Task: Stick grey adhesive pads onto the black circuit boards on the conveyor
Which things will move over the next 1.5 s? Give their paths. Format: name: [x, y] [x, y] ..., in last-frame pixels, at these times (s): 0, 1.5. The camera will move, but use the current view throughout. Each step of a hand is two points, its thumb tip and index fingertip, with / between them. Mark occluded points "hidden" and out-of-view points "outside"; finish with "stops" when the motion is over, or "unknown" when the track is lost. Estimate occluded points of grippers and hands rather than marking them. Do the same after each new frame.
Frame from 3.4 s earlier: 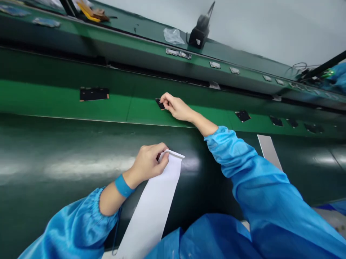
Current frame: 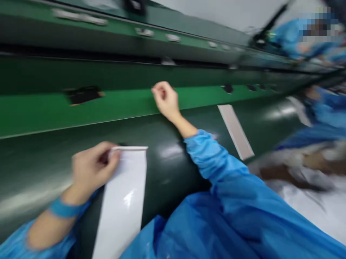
white backing sheet of adhesive pads: [122, 203] [85, 229]
left hand: [124, 149]/[121, 151] [101, 160]/[104, 165]
right hand: [151, 89]/[151, 92] [105, 102]/[104, 107]

